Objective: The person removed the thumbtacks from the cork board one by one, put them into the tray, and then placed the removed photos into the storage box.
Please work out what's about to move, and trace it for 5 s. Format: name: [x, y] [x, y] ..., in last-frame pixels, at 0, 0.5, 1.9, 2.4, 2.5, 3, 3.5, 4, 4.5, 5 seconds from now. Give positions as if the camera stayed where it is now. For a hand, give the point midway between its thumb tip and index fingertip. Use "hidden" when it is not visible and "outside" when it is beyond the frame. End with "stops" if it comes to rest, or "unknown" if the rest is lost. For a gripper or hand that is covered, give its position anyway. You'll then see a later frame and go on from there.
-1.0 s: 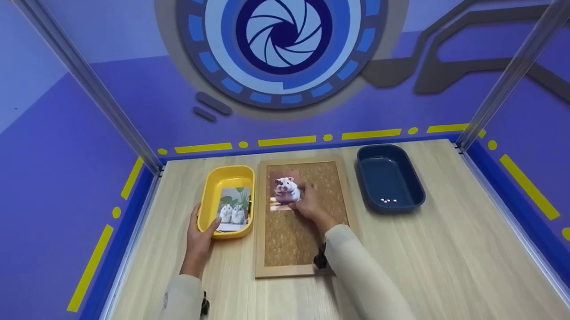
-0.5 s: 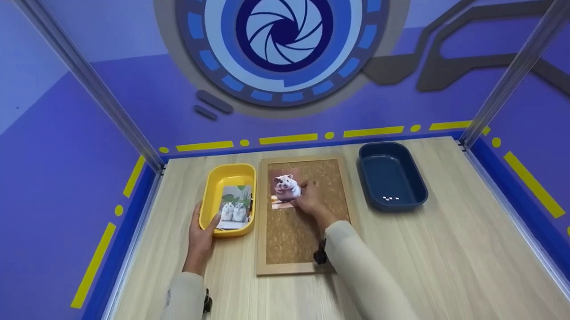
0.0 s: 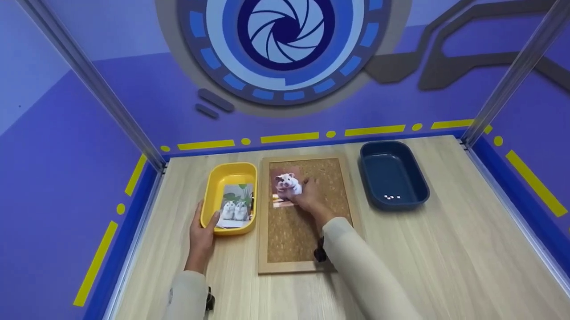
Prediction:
reddish photo of a single white hamster: [287, 187] [286, 188] [291, 189] [293, 185] [293, 184] [294, 182] [296, 180] [282, 175] [258, 179] [247, 192]
right hand: [299, 192] [300, 194] [305, 190] [306, 189] [306, 188] [306, 188] [308, 186] [295, 181] [272, 185] [257, 196]

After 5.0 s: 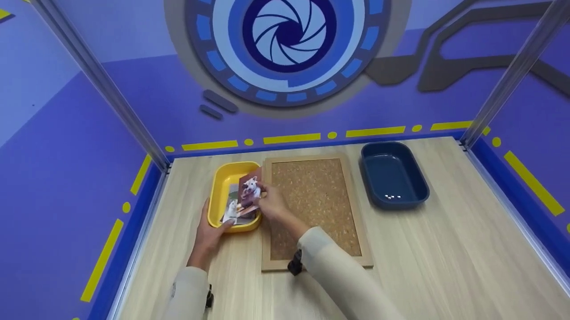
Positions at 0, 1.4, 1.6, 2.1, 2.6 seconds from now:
reddish photo of a single white hamster: [250, 191] [247, 195] [246, 197] [239, 202] [239, 202]
right hand: [260, 195] [249, 199] [249, 197] [252, 200] [294, 196]

